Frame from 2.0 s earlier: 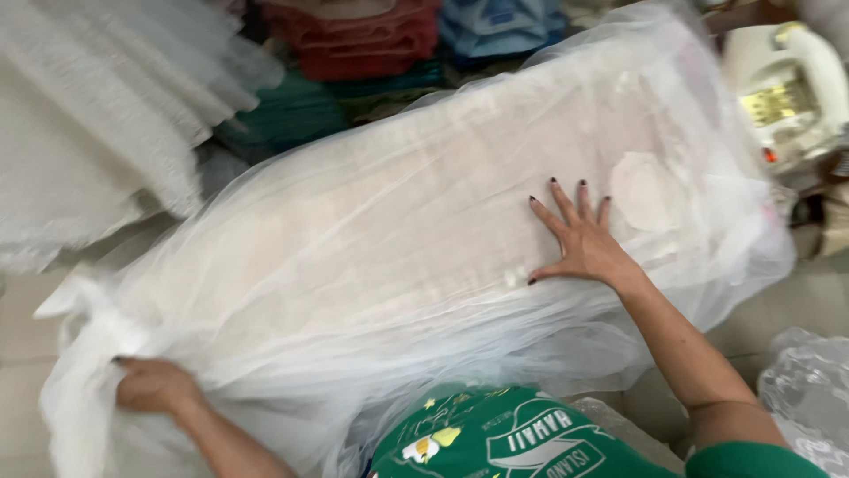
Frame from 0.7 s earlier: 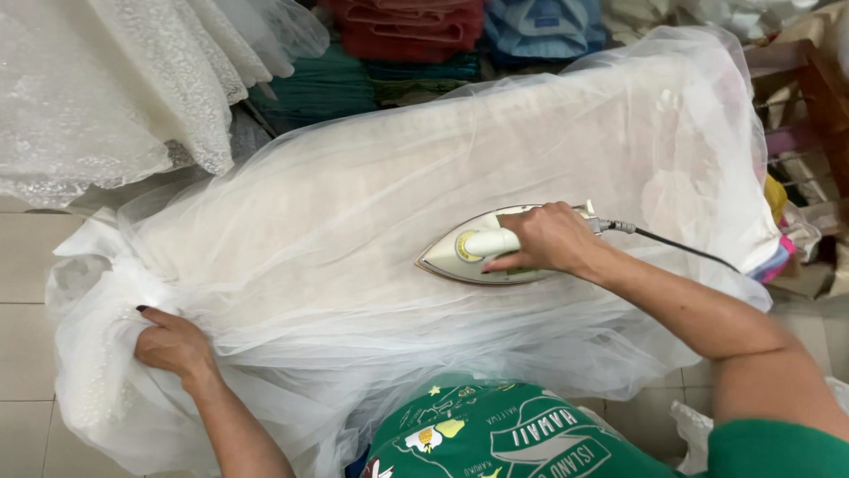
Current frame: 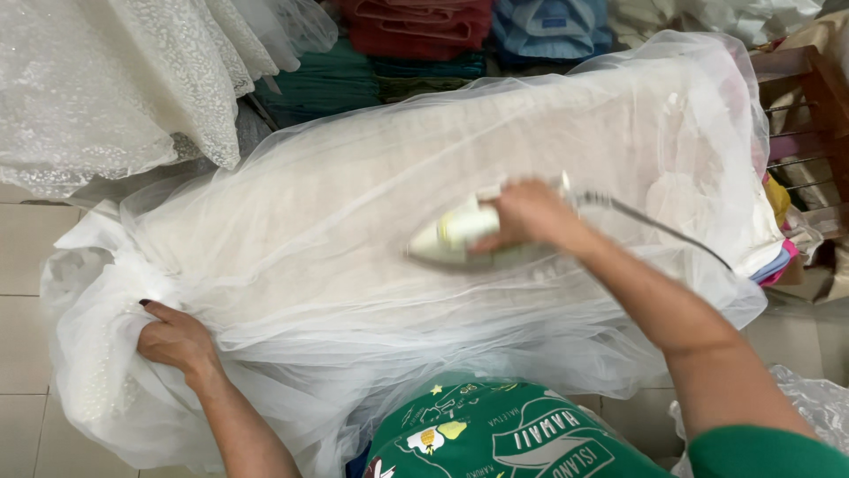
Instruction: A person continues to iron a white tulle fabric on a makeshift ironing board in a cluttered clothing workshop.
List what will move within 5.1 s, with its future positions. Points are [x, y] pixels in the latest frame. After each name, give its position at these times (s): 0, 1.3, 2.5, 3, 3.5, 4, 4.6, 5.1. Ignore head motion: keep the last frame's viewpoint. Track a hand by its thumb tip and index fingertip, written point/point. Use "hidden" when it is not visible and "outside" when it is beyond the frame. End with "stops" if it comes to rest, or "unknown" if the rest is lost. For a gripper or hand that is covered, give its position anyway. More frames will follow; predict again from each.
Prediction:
cream electric iron: [486, 228] [266, 231] [298, 264] [445, 213] [247, 279] [525, 247] [256, 296] [322, 313]
white tulle dress: [385, 252] [380, 280] [381, 282] [376, 278] [375, 280] [362, 279] [365, 280] [368, 275]
left hand: [140, 309]/[172, 330] [129, 322]/[169, 336] [133, 323]/[177, 338] [141, 316]/[178, 333] [145, 320]/[172, 340] [146, 318]/[175, 344] [152, 323]/[174, 336] [162, 322]/[185, 338]
right hand: [470, 260]/[482, 213] [228, 262]/[255, 216] [277, 305]/[294, 260] [436, 239]/[460, 201] [214, 316]/[237, 272] [540, 280]/[539, 241] [227, 341]/[248, 298] [304, 358]/[329, 318]

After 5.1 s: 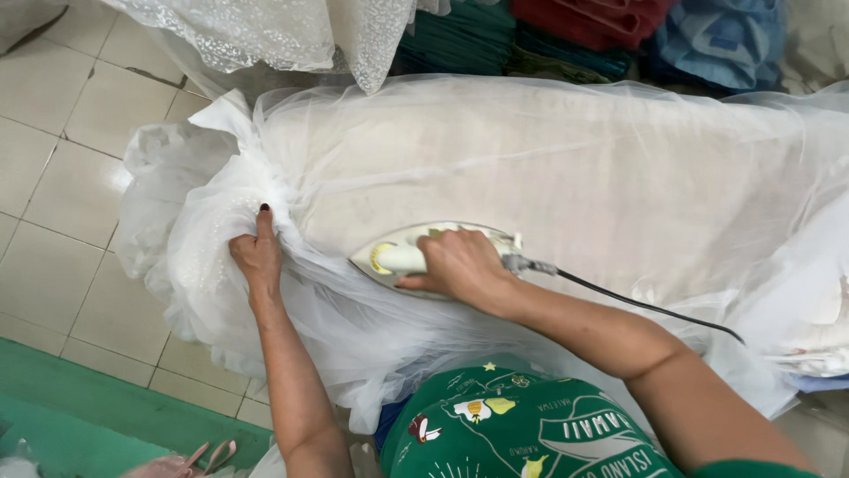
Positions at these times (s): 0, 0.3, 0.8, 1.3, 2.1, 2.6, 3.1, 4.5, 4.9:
cream electric iron: [432, 260] [455, 137] [580, 271] [607, 107] [594, 152] [376, 153] [525, 238] [520, 96] [395, 200]
white tulle dress: [458, 239] [462, 242] [461, 231] [469, 226] [465, 235] [470, 239] [400, 231] [417, 232] [425, 235]
left hand: [266, 219]/[277, 241] [259, 218]/[264, 252] [262, 220]/[277, 240] [262, 216]/[266, 223] [267, 223]/[278, 242] [254, 221]/[264, 234] [89, 243]/[86, 241] [281, 159]/[272, 145] [272, 165]/[261, 160]
right hand: [403, 296]/[431, 267] [428, 143]/[450, 127] [565, 299]/[580, 265] [566, 88]/[631, 89] [557, 145]/[604, 138] [333, 170]/[370, 141] [488, 254]/[526, 229] [482, 89]/[526, 68] [360, 217]/[388, 191]

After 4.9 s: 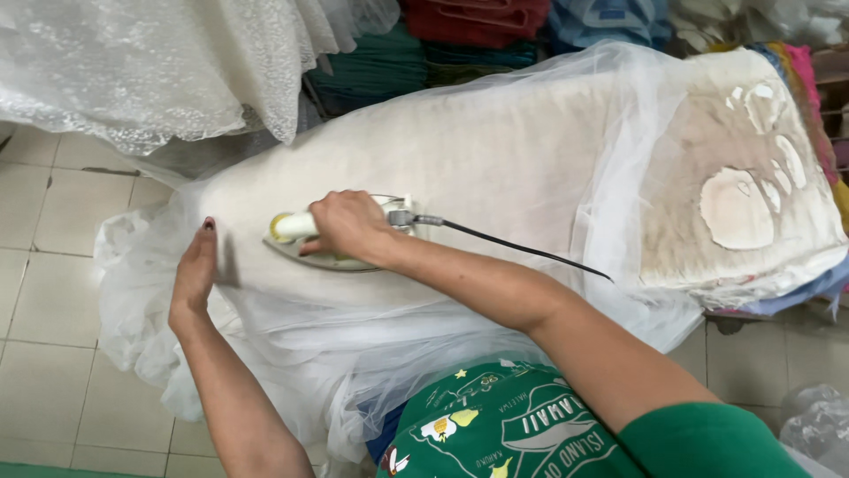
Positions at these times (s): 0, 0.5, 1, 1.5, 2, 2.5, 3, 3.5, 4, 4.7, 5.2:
cream electric iron: [337, 235] [609, 125] [533, 264] [507, 157] [452, 175] [439, 263] [309, 171] [513, 244] [624, 129] [562, 124] [519, 277]
left hand: [212, 232]/[205, 230] [274, 251]/[215, 218] [275, 253]/[216, 219] [274, 252]/[214, 222] [275, 251]/[215, 223] [270, 249]/[218, 224] [183, 228]/[182, 223] [275, 255]/[213, 225] stops
right hand: [306, 259]/[329, 228] [580, 117]/[623, 117] [517, 296]/[540, 265] [491, 177]/[513, 140] [438, 205]/[460, 171] [435, 303]/[444, 262] [275, 199]/[305, 158] [483, 259]/[516, 241] [585, 128]/[631, 118] [528, 134]/[566, 121] [494, 317]/[522, 289]

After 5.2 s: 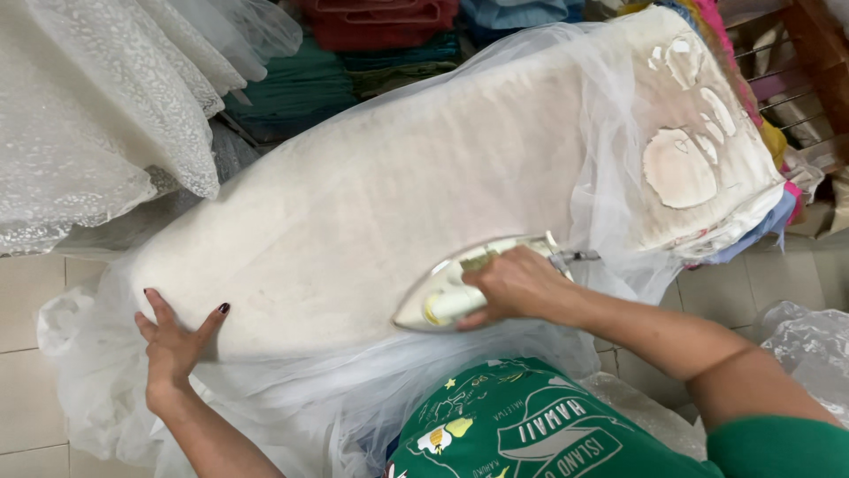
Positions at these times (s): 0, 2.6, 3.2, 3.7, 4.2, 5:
cream electric iron: [478, 285] [806, 76] [813, 88] stops
white tulle dress: [358, 272] [358, 272] [387, 257] [377, 253] [386, 252] [382, 249]
right hand: [462, 330]/[484, 294] [781, 39]/[848, 69] [634, 188]/[658, 169] [659, 200]/[635, 215] [693, 286]/[693, 283] [708, 314]/[718, 321]

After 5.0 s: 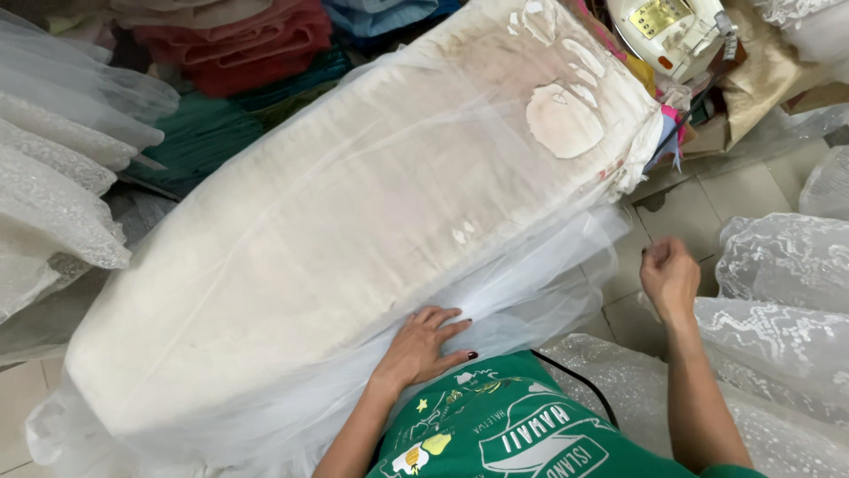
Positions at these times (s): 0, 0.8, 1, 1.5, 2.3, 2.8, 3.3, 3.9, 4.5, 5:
cream electric iron: [666, 27] [666, 27] [666, 27] [666, 27] [666, 27] [666, 27] [666, 27] [654, 18] [546, 199] [535, 117]
left hand: [472, 360]/[470, 329] [465, 348]/[474, 337] [467, 345]/[476, 340] [471, 343]/[481, 341] [481, 338]/[496, 329] [490, 338]/[505, 338] [500, 341]/[514, 340] [440, 359]/[454, 329] [293, 317]/[237, 294] [316, 308]/[266, 280]
right hand: [639, 252]/[650, 256] [381, 62]/[372, 57] [392, 11]/[384, 5] [427, 67]/[412, 58] [467, 97]/[469, 90] [405, 51]/[413, 42] [386, 227]/[365, 191] outside [547, 201]/[572, 165] [519, 96]/[562, 96]

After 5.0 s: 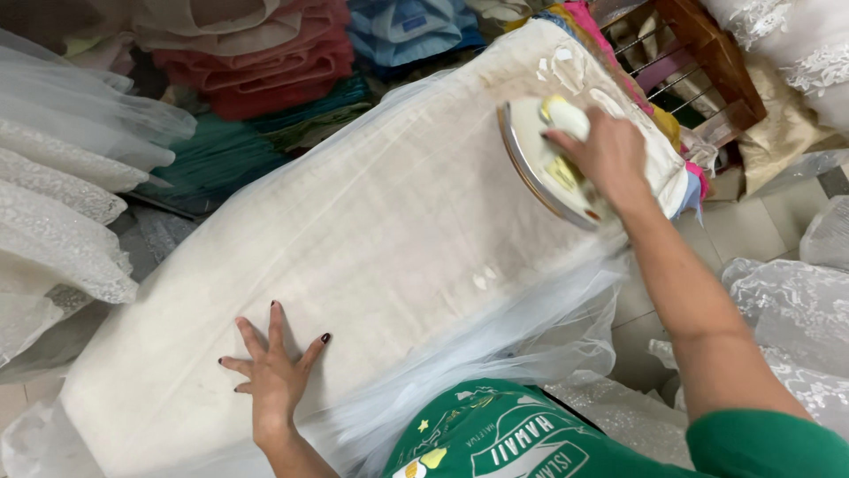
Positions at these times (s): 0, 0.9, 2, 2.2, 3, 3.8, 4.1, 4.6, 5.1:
cream electric iron: [557, 162] [501, 196] [399, 122] [341, 173] [430, 115] [198, 260] [179, 329] [370, 181] [491, 197]
left hand: [324, 344]/[273, 312] [325, 346]/[268, 310] [286, 369]/[218, 356] [266, 385]/[201, 384] [250, 382]/[196, 377] [263, 403]/[195, 400] [208, 450]/[169, 450] [247, 415]/[208, 406] [260, 409]/[216, 401]
right hand: [544, 143]/[586, 145] [478, 205]/[505, 181] [359, 125]/[400, 99] [305, 187]/[323, 157] [396, 116]/[430, 92] [173, 287]/[185, 250] [154, 372]/[164, 329] [333, 182]/[360, 151] [465, 196]/[490, 168]

